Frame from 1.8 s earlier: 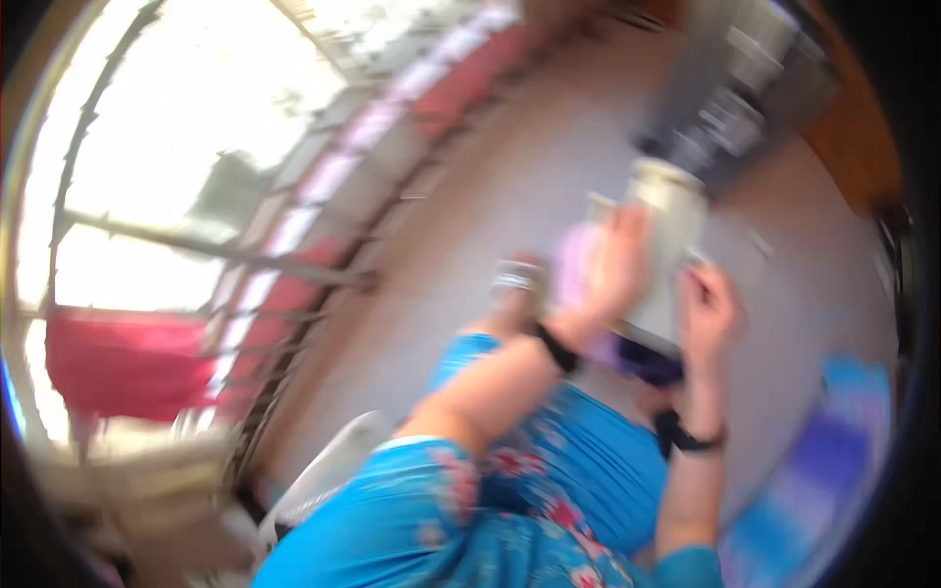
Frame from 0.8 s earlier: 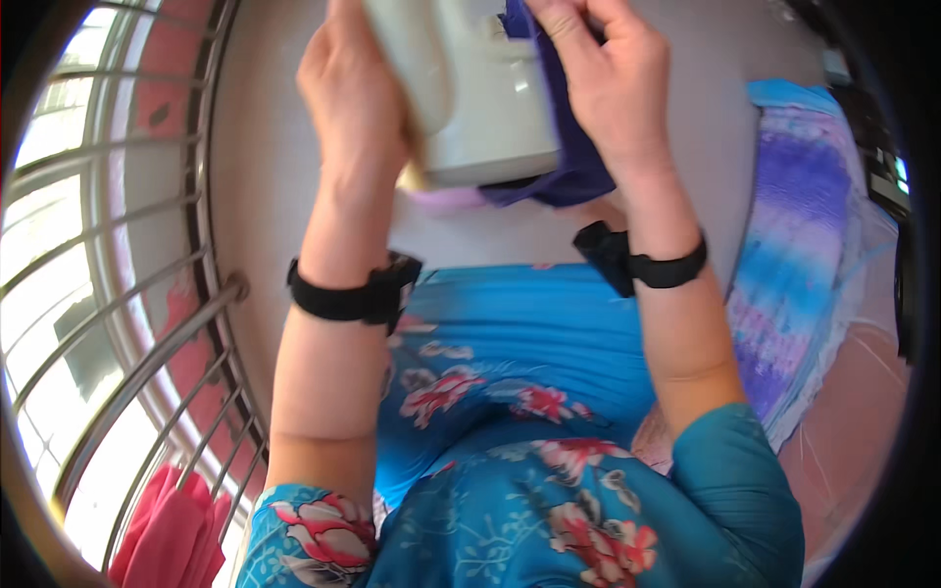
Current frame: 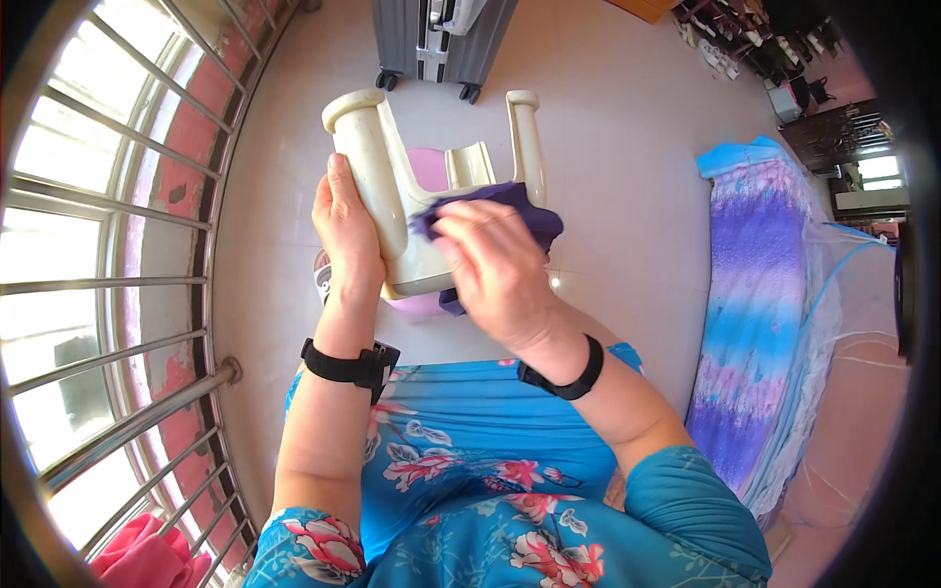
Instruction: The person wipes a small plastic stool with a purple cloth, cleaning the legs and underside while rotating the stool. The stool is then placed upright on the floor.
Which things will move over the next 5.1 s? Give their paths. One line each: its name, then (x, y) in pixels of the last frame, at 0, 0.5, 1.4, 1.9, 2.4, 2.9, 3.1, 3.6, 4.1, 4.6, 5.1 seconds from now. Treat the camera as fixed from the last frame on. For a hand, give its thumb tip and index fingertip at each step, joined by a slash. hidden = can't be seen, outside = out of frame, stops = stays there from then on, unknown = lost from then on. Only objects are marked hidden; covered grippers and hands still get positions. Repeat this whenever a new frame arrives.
cream plastic stool: (423, 213) (425, 211) (427, 208) (427, 208) (422, 209) (410, 201) (426, 210) (427, 207) (427, 181) (421, 191) (420, 252)
purple cloth: (500, 220) (498, 212) (506, 233) (504, 244) (518, 203) (503, 205) (500, 245) (507, 247) (483, 228) (464, 237) (437, 186)
left hand: (330, 155)/(363, 162) (325, 164)/(359, 166) (326, 171)/(358, 171) (327, 172)/(359, 164) (331, 175)/(363, 171) (330, 174)/(364, 173) (338, 171)/(369, 171) (331, 167)/(362, 165) (331, 166)/(364, 172) (343, 176)/(375, 175) (349, 173)/(397, 168)
right hand: (442, 239)/(446, 225) (472, 219)/(471, 206) (501, 197)/(501, 190) (511, 181)/(510, 182) (478, 206)/(483, 197) (442, 235)/(446, 225) (499, 190)/(503, 184) (515, 174)/(517, 175) (396, 277)/(388, 257) (465, 218)/(471, 201) (418, 237)/(389, 189)

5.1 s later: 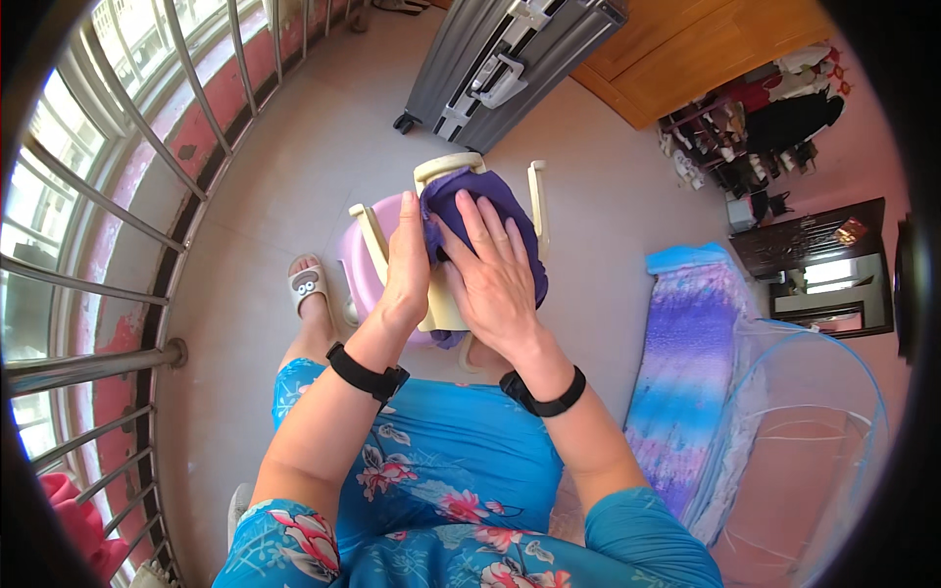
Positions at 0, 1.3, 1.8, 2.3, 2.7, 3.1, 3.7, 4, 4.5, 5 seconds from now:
cream plastic stool: (438, 279) (428, 271) (431, 218) (449, 209) (477, 208) (465, 219) (454, 210) (458, 208) (459, 208) (431, 195)
purple cloth: (478, 228) (450, 162) (452, 275) (446, 260) (459, 278) (446, 292) (437, 291) (452, 293) stops
left hand: (405, 194)/(434, 204) (404, 182)/(445, 194) (390, 178)/(438, 190) (403, 174)/(442, 186) (456, 220)/(459, 216) (434, 217)/(437, 202) (423, 209)/(425, 191) (445, 227)/(448, 214) (446, 229)/(449, 218) (456, 242)/(457, 227)
right hand: (449, 265)/(438, 219) (472, 227)/(489, 149) (478, 273)/(487, 248) (448, 269)/(451, 240) (468, 272)/(485, 243) (499, 471)/(456, 487) (380, 520)/(347, 520) (575, 232)/(540, 216) (576, 224)/(513, 208) (581, 239)/(532, 213)

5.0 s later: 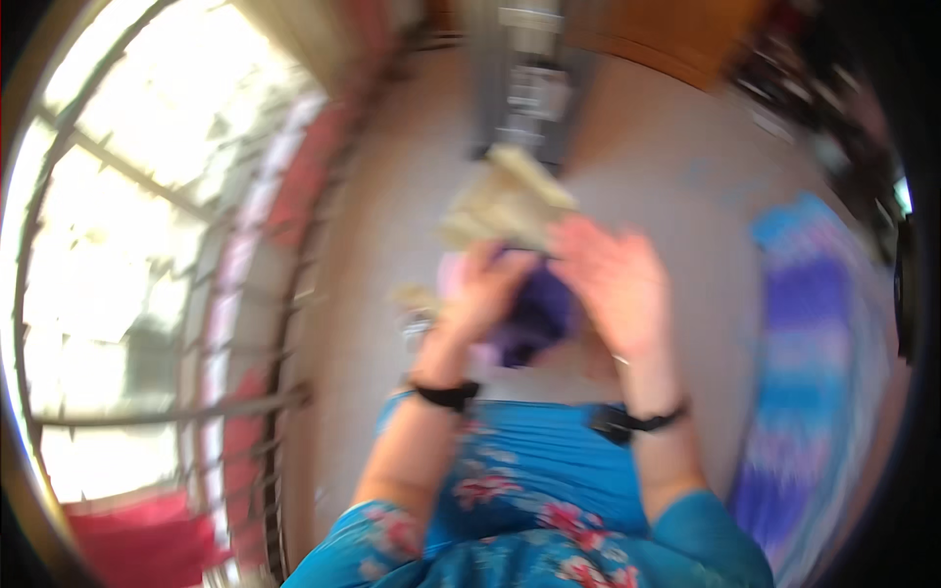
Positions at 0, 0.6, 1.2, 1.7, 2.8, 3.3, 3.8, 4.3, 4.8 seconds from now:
cream plastic stool: (493, 223) (479, 247) (522, 232) (470, 244) (507, 251) (514, 281) (516, 295) (530, 258) (507, 253)
purple cloth: (532, 309) (547, 297) (541, 286) (512, 241) (541, 277) (534, 229) (528, 230) (588, 265) (549, 271)
left hand: (525, 261)/(525, 246) (539, 260)/(535, 248) (514, 220)/(529, 232) (487, 221)/(504, 210) (474, 207)/(495, 213) (492, 223)/(509, 216) (506, 224)/(517, 216) (511, 229)/(526, 225) (478, 211)/(501, 216)
right hand: (636, 231)/(578, 219) (657, 221)/(618, 221) (569, 274)/(561, 246) (522, 227)/(522, 188) (556, 264)/(548, 239) (520, 266)/(522, 242) (524, 198)/(534, 177) (609, 173)/(615, 172) (551, 252)/(554, 238)

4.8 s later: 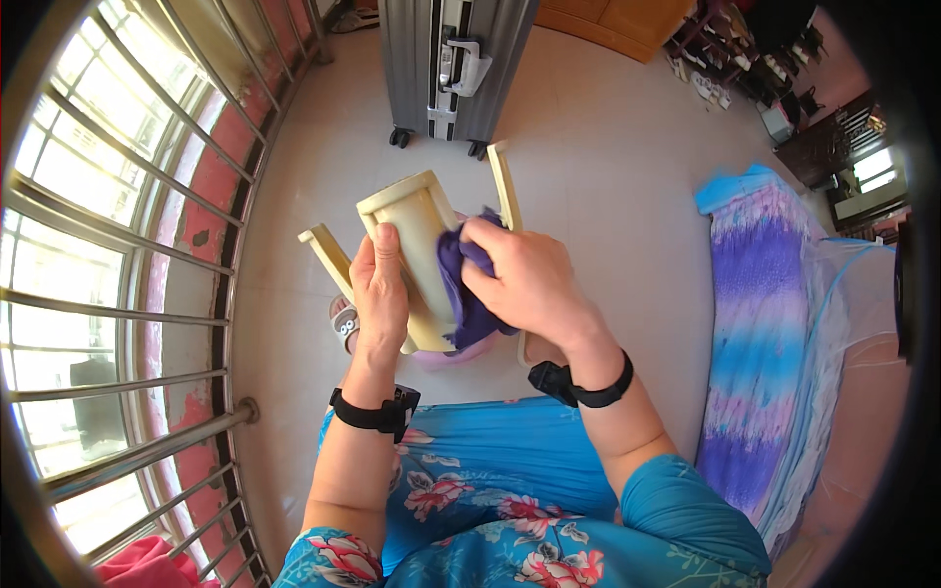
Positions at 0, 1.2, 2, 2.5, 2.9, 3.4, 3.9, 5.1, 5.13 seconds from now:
cream plastic stool: (419, 265) (437, 268) (413, 288) (429, 267) (400, 280) (399, 276) (425, 242) (432, 256) (432, 255)
purple cloth: (468, 282) (473, 246) (416, 219) (502, 225) (427, 264) (465, 280) (480, 281) (624, 179) (631, 173)
left hand: (381, 222)/(411, 221) (402, 227)/(434, 220) (374, 228)/(430, 199) (384, 222)/(441, 213) (335, 211)/(424, 197) (407, 206)/(470, 198) (398, 213)/(452, 213) (368, 211)/(398, 206) (370, 212)/(397, 210)
right hand: (469, 262)/(472, 244) (461, 207)/(478, 186) (433, 247)/(395, 198) (494, 203)/(494, 153) (442, 297)/(426, 275) (462, 245)/(468, 187) (487, 190)/(508, 189) (695, 189)/(650, 134) (710, 193)/(666, 132)

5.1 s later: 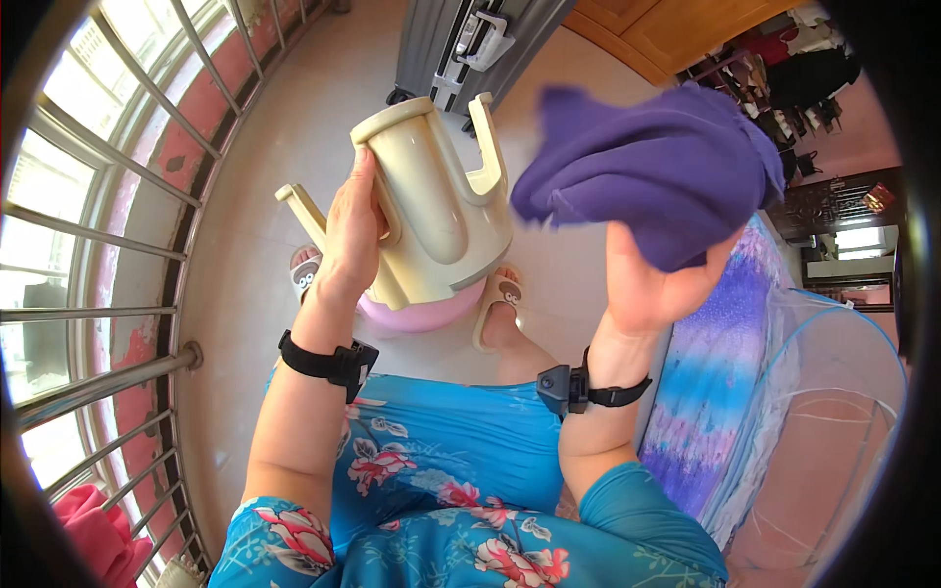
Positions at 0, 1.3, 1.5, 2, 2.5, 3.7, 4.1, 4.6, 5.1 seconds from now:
cream plastic stool: (419, 213) (410, 231) (400, 226) (398, 228) (394, 220) (396, 219) (392, 210) (377, 195) (399, 207)
purple cloth: (650, 169) (438, 191) (429, 234) (421, 148) (435, 250) (485, 194) (503, 193) (424, 215) (421, 206)
left hand: (366, 155)/(392, 161) (362, 146)/(402, 173) (353, 143)/(394, 158) (348, 147)/(390, 159) (328, 143)/(371, 152) (313, 151)/(346, 152) (293, 151)/(326, 146) (294, 152)/(339, 153) (358, 150)/(418, 159)
right hand: (719, 206)/(693, 140) (451, 219)/(448, 169) (446, 257)/(444, 222) (417, 191)/(430, 131) (446, 272)/(447, 249) (478, 202)/(495, 190) (507, 212)/(517, 197) (423, 266)/(421, 225) (414, 259)/(403, 221)

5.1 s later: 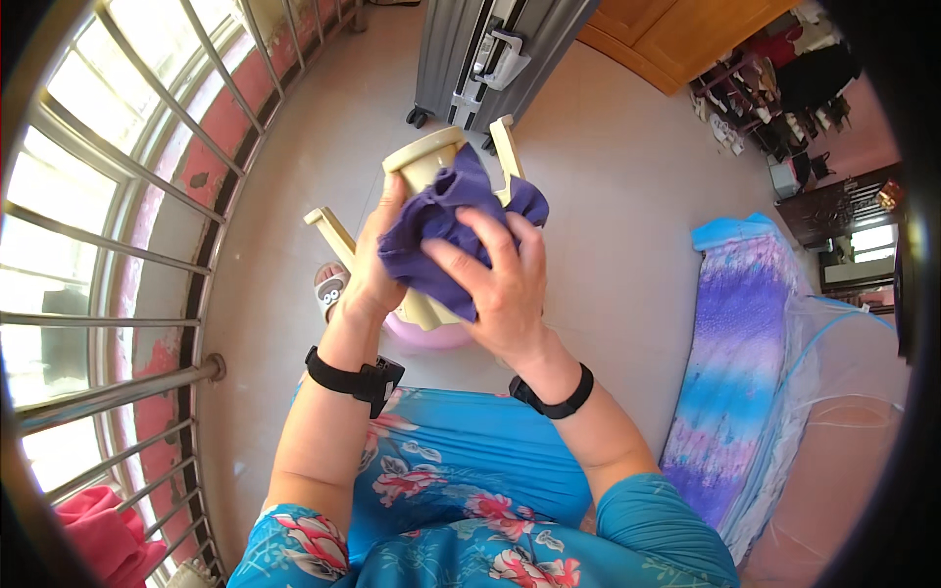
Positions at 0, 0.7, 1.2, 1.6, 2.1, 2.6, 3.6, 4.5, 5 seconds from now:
cream plastic stool: (426, 228) (435, 261) (381, 286) (410, 289) (409, 285) (402, 284) (411, 306) (415, 293) (394, 285)
purple cloth: (448, 228) (474, 274) (434, 215) (499, 313) (469, 185) (439, 197) (475, 255) (472, 288) (459, 234)
left hand: (385, 172)/(443, 180) (407, 176)/(495, 199) (378, 187)/(473, 188) (458, 214)/(493, 230) (489, 252)/(501, 238) (485, 249)/(496, 229) (442, 225)/(478, 220) (406, 178)/(480, 201) (430, 193)/(485, 199)
right hand: (442, 279)/(432, 243) (483, 306)/(466, 254) (436, 257)/(425, 202) (493, 336)/(497, 301) (478, 215)/(484, 184) (460, 229)/(446, 195) (485, 296)/(482, 263) (474, 317)/(470, 267) (438, 248)/(450, 215)

